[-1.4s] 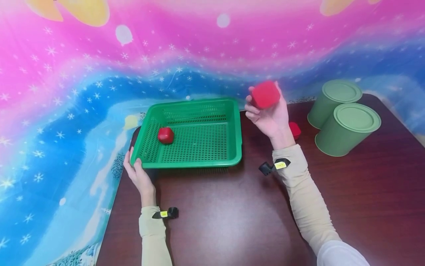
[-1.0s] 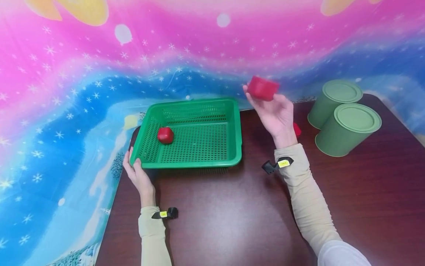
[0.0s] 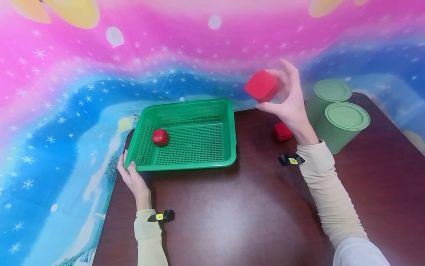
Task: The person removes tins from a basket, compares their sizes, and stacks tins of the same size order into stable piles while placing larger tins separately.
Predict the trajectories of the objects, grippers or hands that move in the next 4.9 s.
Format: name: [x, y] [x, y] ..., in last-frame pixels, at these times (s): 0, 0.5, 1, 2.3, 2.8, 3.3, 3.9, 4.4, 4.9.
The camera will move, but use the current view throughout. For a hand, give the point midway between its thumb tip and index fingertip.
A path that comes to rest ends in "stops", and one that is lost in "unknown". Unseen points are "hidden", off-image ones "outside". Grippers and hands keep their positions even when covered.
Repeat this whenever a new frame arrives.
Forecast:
small red square tin: [262, 86] [274, 78] [280, 75] [282, 87] [280, 85] [279, 85] [285, 89] [289, 100] [287, 116]
right hand: [271, 79] [285, 71] [288, 66] [285, 83] [281, 83] [279, 84] [288, 87] [292, 98] [290, 112]

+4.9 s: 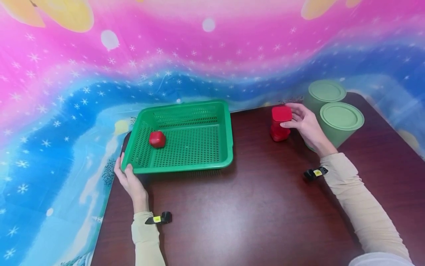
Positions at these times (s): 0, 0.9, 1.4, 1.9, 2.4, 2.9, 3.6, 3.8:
small red square tin: [281, 117] [279, 125] stops
right hand: [285, 112] [283, 122] [283, 122] [283, 123] [284, 117] [267, 98] [209, 85] [190, 86]

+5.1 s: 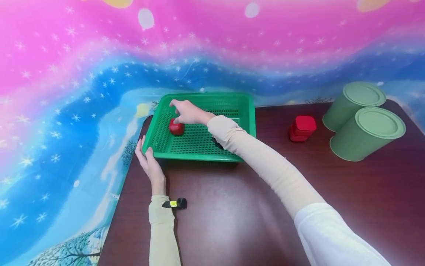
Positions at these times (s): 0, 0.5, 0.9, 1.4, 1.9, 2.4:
small red square tin: [176, 127] [175, 127] [173, 128] [178, 127] [181, 122] [200, 107]
right hand: [172, 114] [175, 116] [171, 121] [177, 121] [181, 117] [199, 101]

